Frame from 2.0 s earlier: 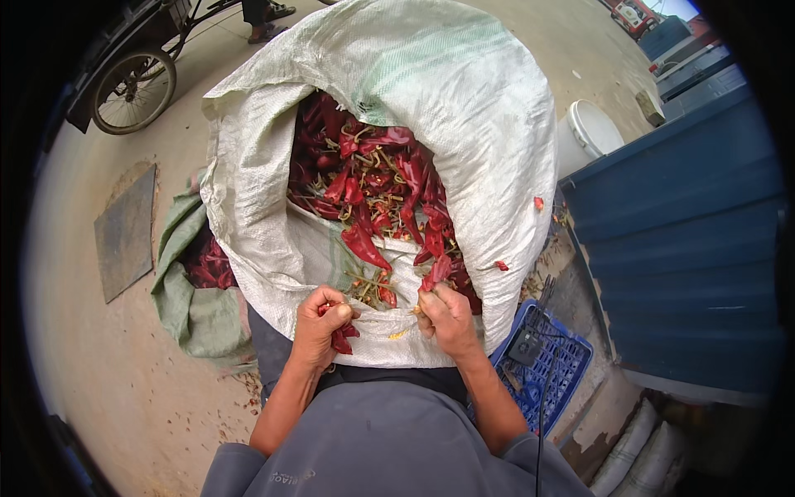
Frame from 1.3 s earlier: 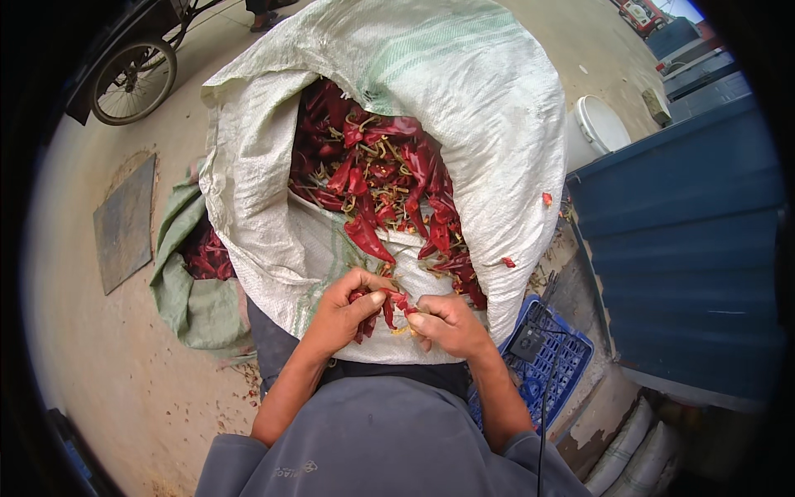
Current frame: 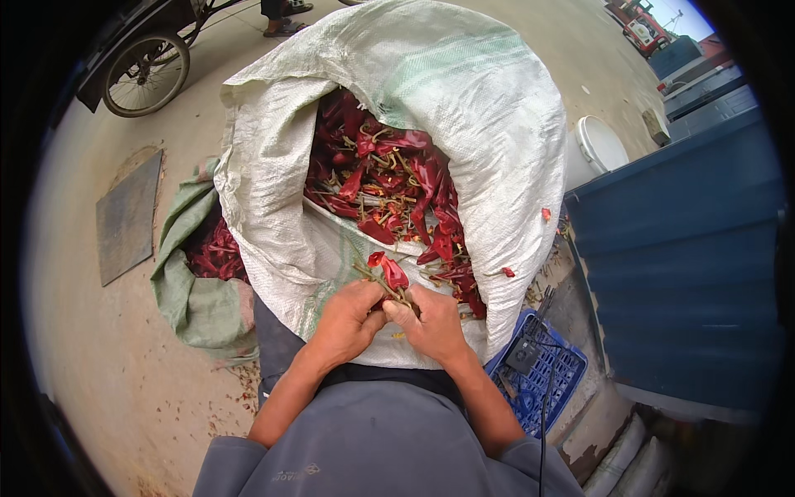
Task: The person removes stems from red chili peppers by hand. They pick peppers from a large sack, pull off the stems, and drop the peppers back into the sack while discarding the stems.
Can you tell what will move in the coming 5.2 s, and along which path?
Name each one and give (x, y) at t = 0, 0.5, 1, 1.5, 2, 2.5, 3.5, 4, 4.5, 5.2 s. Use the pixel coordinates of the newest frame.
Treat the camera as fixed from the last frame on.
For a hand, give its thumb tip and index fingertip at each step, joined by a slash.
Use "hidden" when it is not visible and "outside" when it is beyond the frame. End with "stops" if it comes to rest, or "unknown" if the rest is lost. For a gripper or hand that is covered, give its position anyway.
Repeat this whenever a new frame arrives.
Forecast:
handful of red chili peppers: (376, 306) (385, 334) (382, 331) (370, 336) (384, 352) (367, 309) (374, 336) (226, 298) hidden hidden
long red chili pepper: (394, 276) (391, 317) (395, 337) (368, 347) (377, 367) hidden hidden hidden hidden hidden
pointed red chili pepper: hidden hidden (393, 267) (369, 285) hidden hidden hidden hidden hidden hidden
short red chili pepper: hidden hidden hidden hidden (413, 261) (376, 307) (386, 325) hidden hidden hidden
left hand: (385, 315)/(385, 301) (395, 324)/(387, 322) (392, 323)/(390, 318) (393, 326)/(395, 313) (403, 339)/(401, 338) (379, 321)/(376, 294) (389, 332)/(391, 322) (220, 280)/(218, 268) (294, 249)/(292, 243) (369, 273)/(371, 256)
right hand: (387, 306)/(414, 310) (400, 302)/(412, 313) (419, 281)/(410, 306) (394, 304)/(400, 300) (424, 277)/(428, 280) (397, 314)/(406, 303) (415, 309)/(399, 320) (589, 255)/(581, 244) (417, 249)/(423, 234) (377, 291)/(389, 284)

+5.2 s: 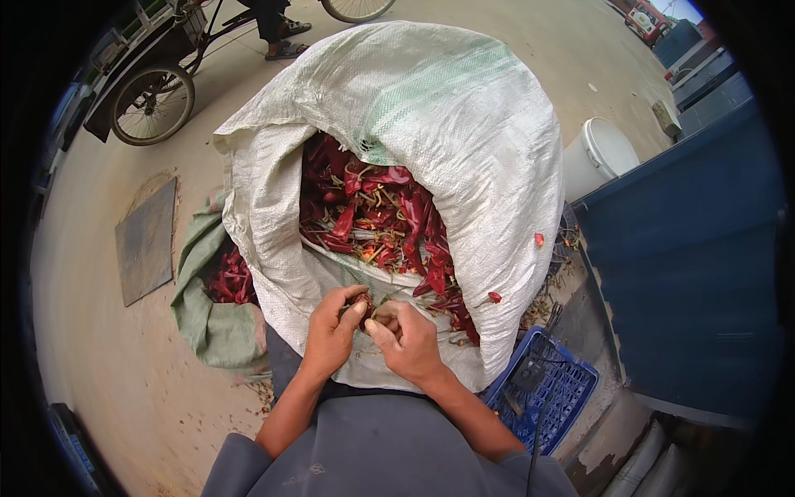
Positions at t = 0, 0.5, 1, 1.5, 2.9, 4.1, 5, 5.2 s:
handful of red chili pieces: (361, 303) (372, 316) (383, 329) (383, 330) (363, 296) (362, 331) (374, 330) (370, 328)
bunch of green chili stems: (384, 321) (391, 321) (398, 320) (406, 320) hidden hidden (401, 320) (394, 313)
left hand: (363, 306)/(365, 289) (380, 341)/(388, 320) (390, 340)/(393, 325) (378, 327)/(390, 312) (376, 310)/(378, 283) (377, 330)/(377, 320) (380, 334)/(378, 312) (385, 335)/(376, 314)
right hand: (368, 324)/(381, 316) (380, 334)/(389, 336) (391, 319)/(402, 330) (416, 303)/(410, 332) (376, 306)/(377, 298) (392, 303)/(387, 302) (386, 321)/(400, 318) (385, 318)/(395, 314)

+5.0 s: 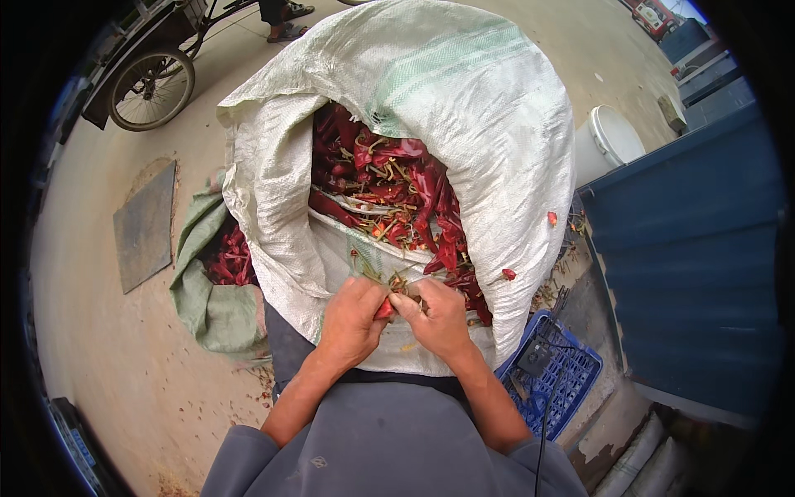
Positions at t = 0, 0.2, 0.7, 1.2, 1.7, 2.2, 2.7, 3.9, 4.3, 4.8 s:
handful of red chili pieces: (383, 309) (379, 307) (380, 307) (346, 244) (326, 243) (306, 243) hidden (365, 317) (300, 326) hidden
bunch of green chili stems: (411, 298) (404, 291) (410, 280) (407, 295) (402, 318) (405, 303) (398, 294) (397, 304) (438, 295) (415, 324)
left hand: (389, 313)/(388, 290) (394, 315)/(386, 292) (396, 312)/(399, 305) (357, 247)/(358, 224) (335, 226)/(334, 218) (320, 239)/(312, 230) (332, 216)/(337, 202) (380, 321)/(378, 304) (315, 323)/(307, 307) (323, 237)/(322, 221)
right hand: (396, 299)/(410, 297) (395, 296)/(406, 293) (410, 278)/(407, 296) (409, 298)/(401, 277) (413, 322)/(401, 306) (407, 303)/(403, 304) (385, 295)/(385, 297) (384, 306)/(394, 301) (441, 274)/(432, 272) (406, 305)/(407, 316)

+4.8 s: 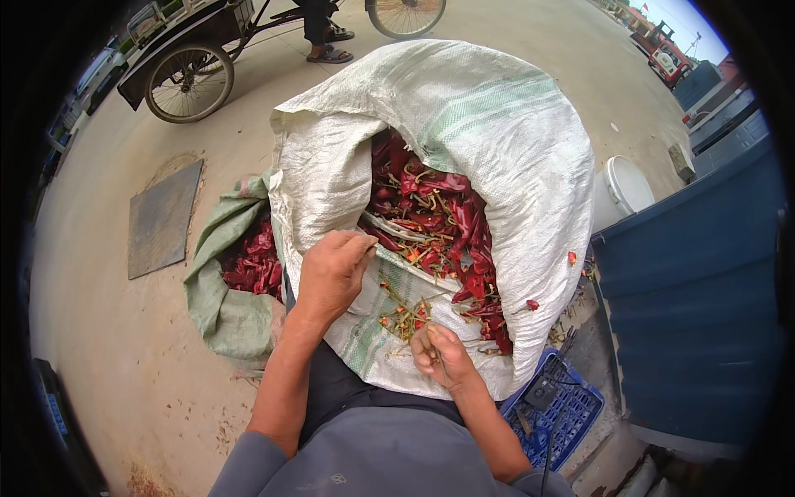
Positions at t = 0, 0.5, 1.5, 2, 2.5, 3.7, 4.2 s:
handful of red chili peppers: hidden (385, 254) hidden hidden (419, 314) (416, 318) (405, 322)
bunch of green chili stems: (436, 349) (421, 347) (429, 333) (427, 332) (451, 336) (441, 332) (442, 334)
left hand: (361, 254)/(362, 238) (380, 273)/(385, 265) (406, 336)/(407, 325) (411, 348)/(408, 345) (417, 311)/(421, 309) (407, 322)/(410, 313) (410, 329)/(414, 311)
right hand: (430, 329)/(429, 341) (416, 331)/(407, 338) (410, 336)/(421, 325) (419, 334)/(424, 337) (454, 314)/(445, 320) (429, 323)/(419, 328) (422, 332)/(430, 324)

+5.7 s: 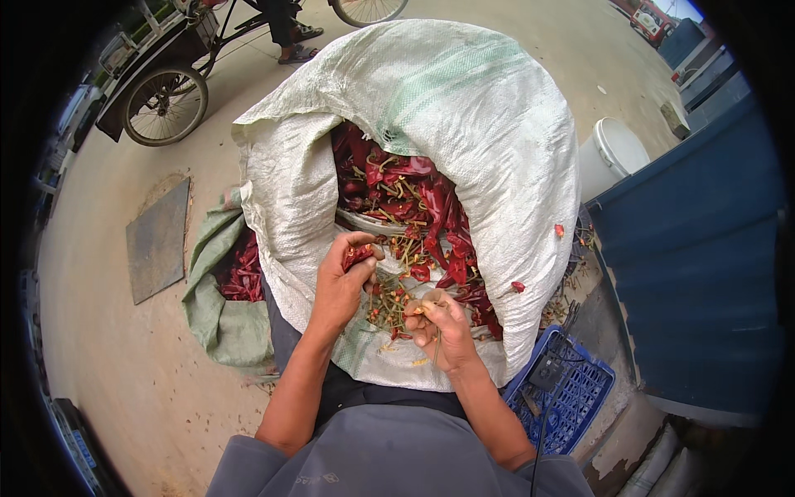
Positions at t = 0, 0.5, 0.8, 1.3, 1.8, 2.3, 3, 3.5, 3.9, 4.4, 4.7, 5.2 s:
handful of red chili peppers: (358, 256) (346, 203) (327, 252) (367, 300) (366, 311) (384, 348) (333, 330) (338, 335) (351, 314) (373, 342) (369, 334) (375, 329)
long red chili pepper: hidden hidden (362, 230) (401, 289) (386, 305) hidden hidden hidden hidden hidden hidden hidden
curved red chili pepper: hidden hidden hidden hidden hidden (368, 299) (368, 299) (365, 290) (364, 308) (377, 336) hidden hidden
bunch of green chili stems: (425, 317) (413, 320) (415, 329) (435, 324) (424, 313) (435, 314) (452, 316) hidden hidden hidden (451, 307) (421, 334)
left hand: (371, 259)/(369, 244) (344, 200)/(343, 192) (352, 242)/(348, 237) (383, 297)/(386, 278) (387, 309)/(387, 295) (388, 341)/(396, 324) (329, 310)/(337, 323) (356, 321)/(353, 321) (373, 311)/(371, 297) (390, 340)/(386, 334) (389, 326)/(383, 325) (369, 247)/(378, 234)
right hand: (431, 302)/(424, 299) (411, 309)/(401, 304) (402, 312)/(394, 313) (427, 283)/(422, 288) (400, 315)/(410, 306) (401, 328)/(412, 333) (452, 289)/(443, 309) (374, 302)/(384, 300) (376, 327)/(386, 326) (387, 327)/(394, 323) (450, 288)/(446, 295) (416, 319)/(408, 313)

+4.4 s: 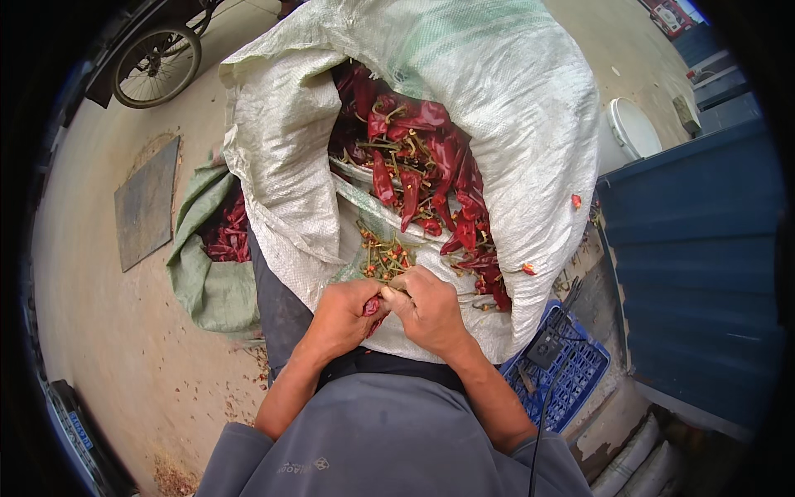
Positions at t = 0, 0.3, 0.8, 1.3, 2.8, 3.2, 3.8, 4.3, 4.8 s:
handful of red chili peppers: (371, 307) (367, 299) (375, 293) (383, 288) (379, 268) (233, 262) hidden hidden hidden
bunch of green chili stems: hidden (458, 274) (424, 302) hidden hidden (431, 308) hidden hidden hidden
left hand: (390, 306)/(385, 299) (391, 291)/(383, 289) (372, 202)/(383, 188) (402, 291)/(407, 269) (388, 270)/(394, 245) (251, 263)/(237, 248) (379, 194)/(380, 176) (383, 193)/(383, 175) (387, 215)/(394, 199)
right hand: (388, 291)/(396, 288) (458, 253)/(454, 260) (420, 284)/(411, 278) (405, 277)/(418, 271) (411, 260)/(405, 264) (420, 280)/(417, 299) (500, 270)/(533, 273) (428, 238)/(439, 220) (419, 241)/(428, 225)

